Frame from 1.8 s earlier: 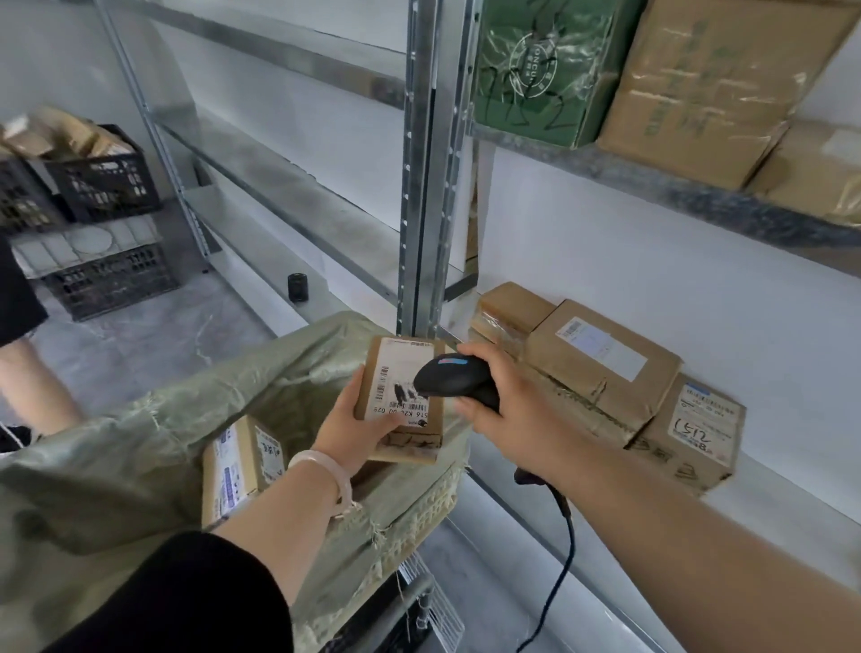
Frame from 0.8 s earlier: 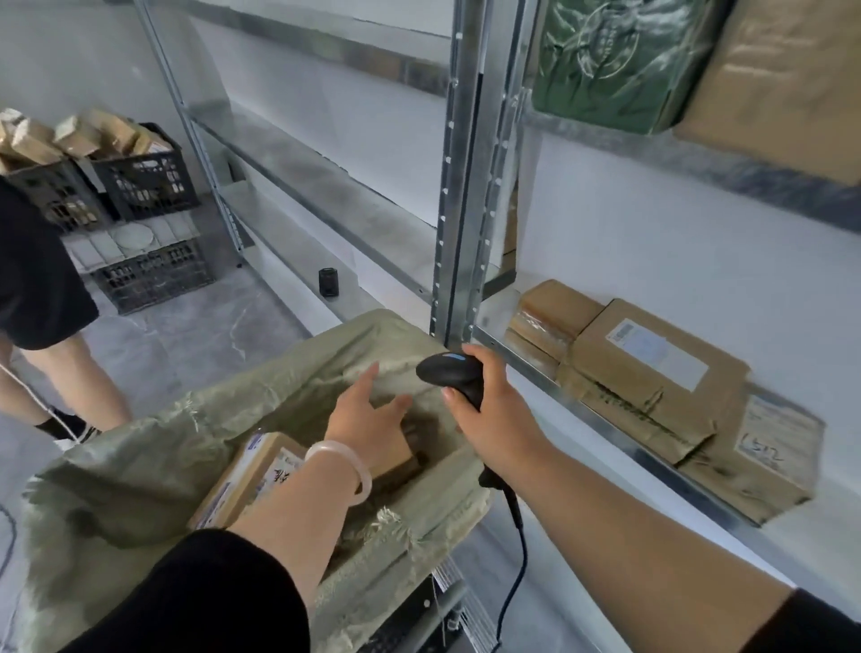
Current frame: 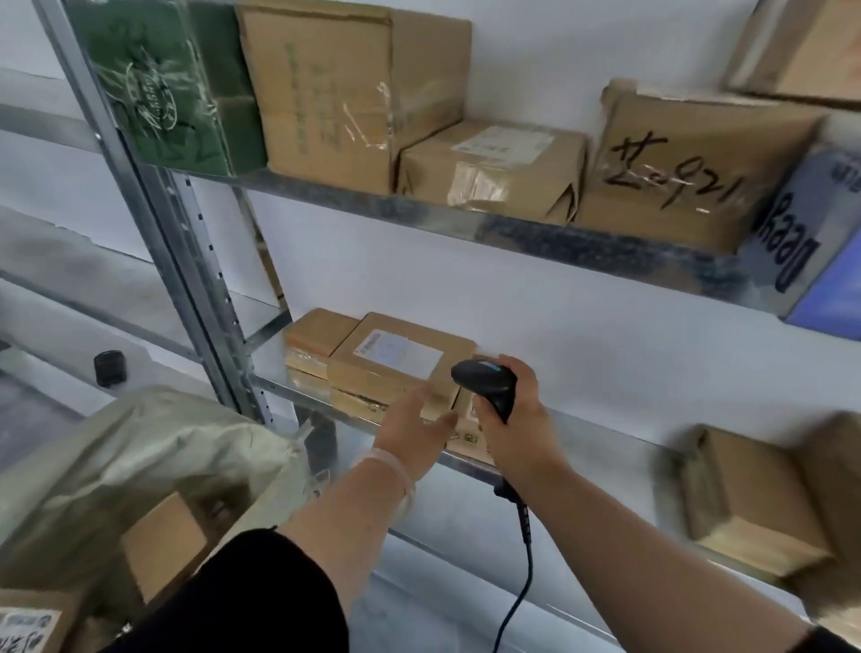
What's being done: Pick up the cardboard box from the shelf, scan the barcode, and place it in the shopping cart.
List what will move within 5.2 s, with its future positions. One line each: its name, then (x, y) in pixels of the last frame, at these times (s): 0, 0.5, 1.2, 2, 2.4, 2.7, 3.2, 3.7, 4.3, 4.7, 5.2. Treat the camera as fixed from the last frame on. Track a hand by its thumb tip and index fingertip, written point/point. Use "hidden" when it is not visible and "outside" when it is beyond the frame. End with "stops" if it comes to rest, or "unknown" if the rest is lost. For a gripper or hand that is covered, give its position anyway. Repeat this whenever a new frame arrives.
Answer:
black barcode scanner: (486, 380) (543, 401) (556, 399) (509, 392) (315, 390) (153, 433) (18, 486) (21, 483) (27, 521) (49, 528) (187, 396)
small cardboard box marked 1512: (468, 423) (468, 423) (510, 406) (457, 376) (271, 388) (128, 433) (33, 482) (29, 493) outside outside outside
left hand: (449, 408)/(435, 382) (506, 432)/(496, 410) (518, 420)/(480, 405) (473, 410)/(451, 360) (287, 417)/(248, 367) (157, 458)/(100, 410) (80, 502)/(7, 464) (78, 509)/outside outside outside (162, 424)/(115, 393)
right hand: (481, 397)/(495, 360) (538, 416)/(555, 383) (551, 409)/(569, 382) (498, 419)/(532, 369) (307, 426)/(330, 361) (145, 472)/(160, 403) outside/(35, 442) (7, 517)/(32, 443) (17, 541)/(36, 482) (41, 549)/(60, 494) (176, 419)/(193, 363)

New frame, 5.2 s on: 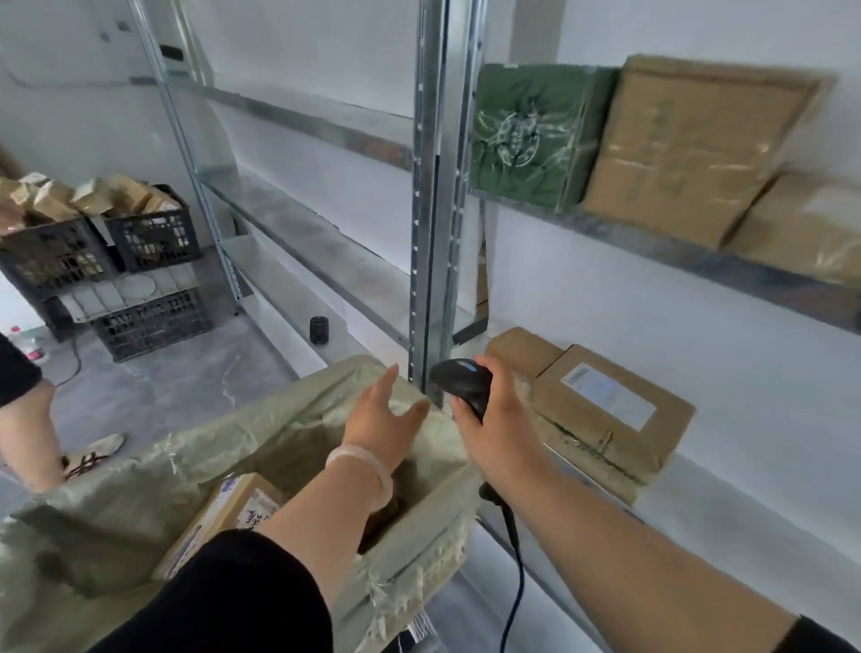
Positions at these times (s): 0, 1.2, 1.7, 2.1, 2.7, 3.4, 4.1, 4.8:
black barcode scanner: (463, 381) (654, 53) (653, 46) (646, 82) (547, 311) (461, 344) (407, 345) (455, 393)
green box: (535, 135) (544, 152) (537, 150) (525, 158) (459, 298) (424, 384) (378, 395) (367, 452)
left hand: (425, 396)/(393, 359) (564, 47)/(495, 34) (543, 41)/(479, 80) (512, 156)/(494, 134) (481, 341)/(418, 307) (429, 432)/(381, 383) (388, 443)/(336, 397) (386, 446)/(350, 409)
right hand: (453, 398)/(472, 355) (633, 78)/(689, 3) (625, 74)/outside (624, 104)/(682, 37) (530, 342)/(564, 291) (452, 363)/(476, 315) (399, 360)/(419, 323) (445, 412)/(463, 373)

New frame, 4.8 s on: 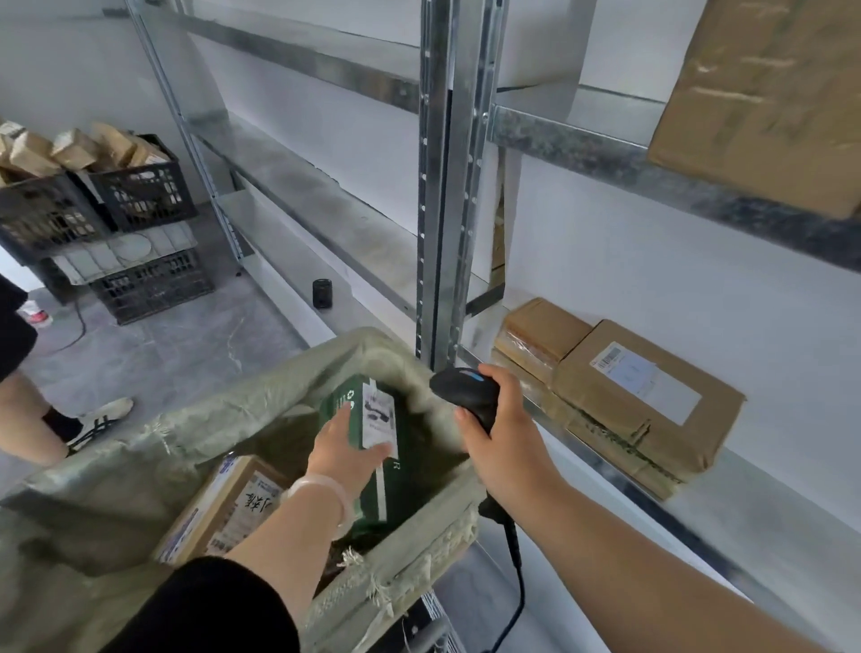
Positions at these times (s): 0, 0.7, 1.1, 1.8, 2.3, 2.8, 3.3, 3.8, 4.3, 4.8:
black barcode scanner: (467, 390) (724, 371) (760, 375) (748, 401) (707, 378) (504, 364) (348, 385) (333, 391) (320, 428) (258, 454)
green box: (369, 444) (351, 421) stops
flat cardboard box with white label: (643, 401) (643, 401) (652, 399) (647, 422) (589, 390) (428, 378) (323, 408) (312, 409) (264, 460) (216, 537)
left hand: (389, 441)/(348, 398) (621, 377)/(583, 352) (620, 391)/(578, 346) (641, 410)/(573, 366) (579, 388)/(522, 323) (423, 378)/(340, 302) (328, 403)/(222, 333) (313, 404)/(208, 345) (239, 452)/(163, 434) (183, 534)/(94, 510)
right hand: (455, 413)/(477, 366) (711, 383)/(748, 357) (750, 383)/(787, 357) (741, 406)/(769, 380) (690, 393)/(726, 352) (486, 400)/(516, 326) (335, 413)/(353, 346) (323, 420)/(341, 355) (313, 453)/(324, 396) (253, 474)/(260, 423)

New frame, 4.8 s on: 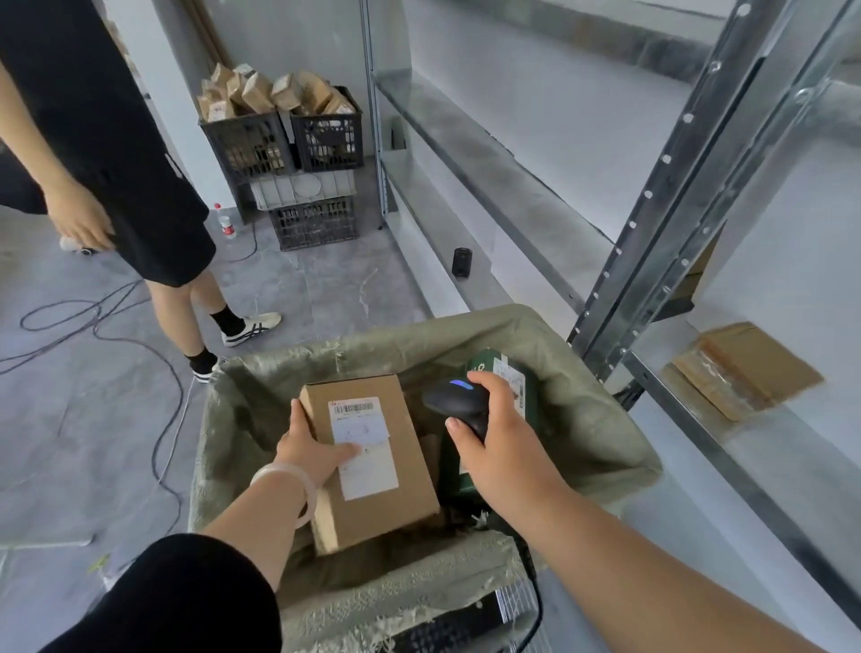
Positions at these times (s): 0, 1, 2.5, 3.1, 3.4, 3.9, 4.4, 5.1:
black barcode scanner: (459, 401) (777, 408) outside outside outside outside outside outside
flat cardboard box with white label: (366, 458) (345, 444) stops
small taped cardboard box: (743, 373) (743, 373) (743, 373) (755, 382) (800, 425) outside outside outside
left hand: (353, 447)/(290, 402) (696, 397)/(673, 320) (771, 368)/(750, 322) (776, 399)/(721, 330) (812, 439)/(760, 374) outside outside outside
right hand: (452, 418)/(464, 373) (739, 429)/(806, 382) (845, 394)/outside (842, 401)/outside outside outside outside outside

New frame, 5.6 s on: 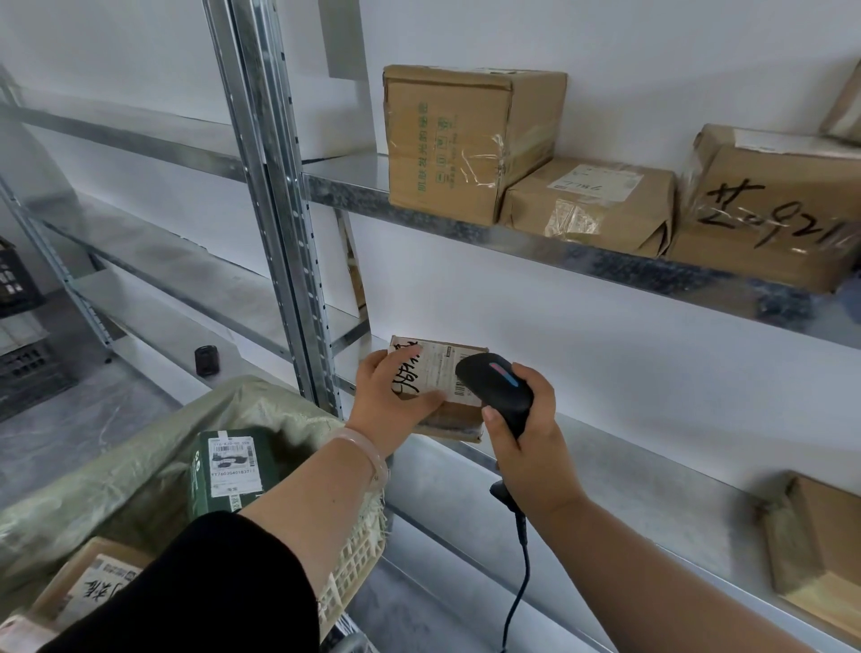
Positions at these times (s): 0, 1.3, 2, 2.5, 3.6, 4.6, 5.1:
black barcode scanner: (495, 385) (389, 413) (289, 444) (203, 481) (412, 185) (538, 37) (486, 104)
small taped cardboard box: (437, 388) (311, 421) (196, 466) (20, 588) stops
large cardboard box with green print: (468, 141) (468, 141) (468, 141) (468, 141) (468, 141) (463, 139) (397, 150)
left hand: (440, 391)/(412, 345) (304, 423)/(287, 364) (207, 465)/(175, 413) (43, 532)/outside (397, 213)/(396, 162) (428, 65)/(407, 51) (383, 168)/(329, 125)
right hand: (490, 411)/(509, 371) (391, 441)/(380, 389) (293, 470)/(279, 415) (203, 501)/(197, 451) (402, 222)/(425, 155) (521, 47)/outside (460, 142)/(513, 64)

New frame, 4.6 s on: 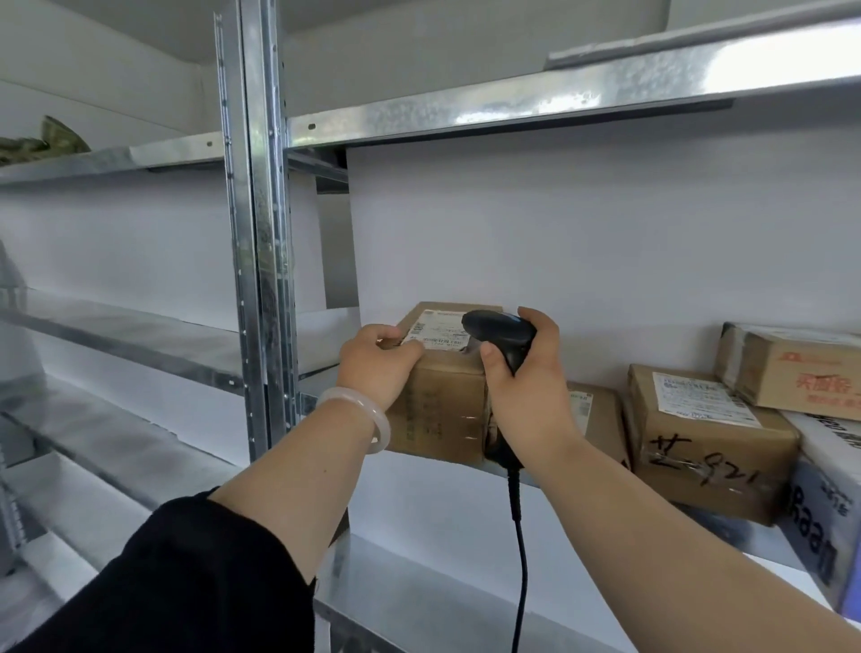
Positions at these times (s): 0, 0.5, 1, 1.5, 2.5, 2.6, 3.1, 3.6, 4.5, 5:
black barcode scanner: (500, 334) (473, 406) (440, 517) (374, 585) outside outside outside outside (507, 441) (632, 410)
large cardboard box with green print: (447, 384) (398, 405) (356, 467) (300, 547) outside outside outside outside hidden hidden
left hand: (418, 339)/(400, 324) (387, 432)/(341, 394) (363, 573)/(294, 467) outside/(238, 551) outside outside outside outside (485, 455)/(456, 381) (560, 413)/(525, 373)
right hand: (489, 342)/(517, 308) (455, 431)/(491, 381) (424, 546)/(455, 493) (369, 626)/(383, 560) outside outside outside outside (497, 475)/(516, 412) (622, 432)/(650, 376)

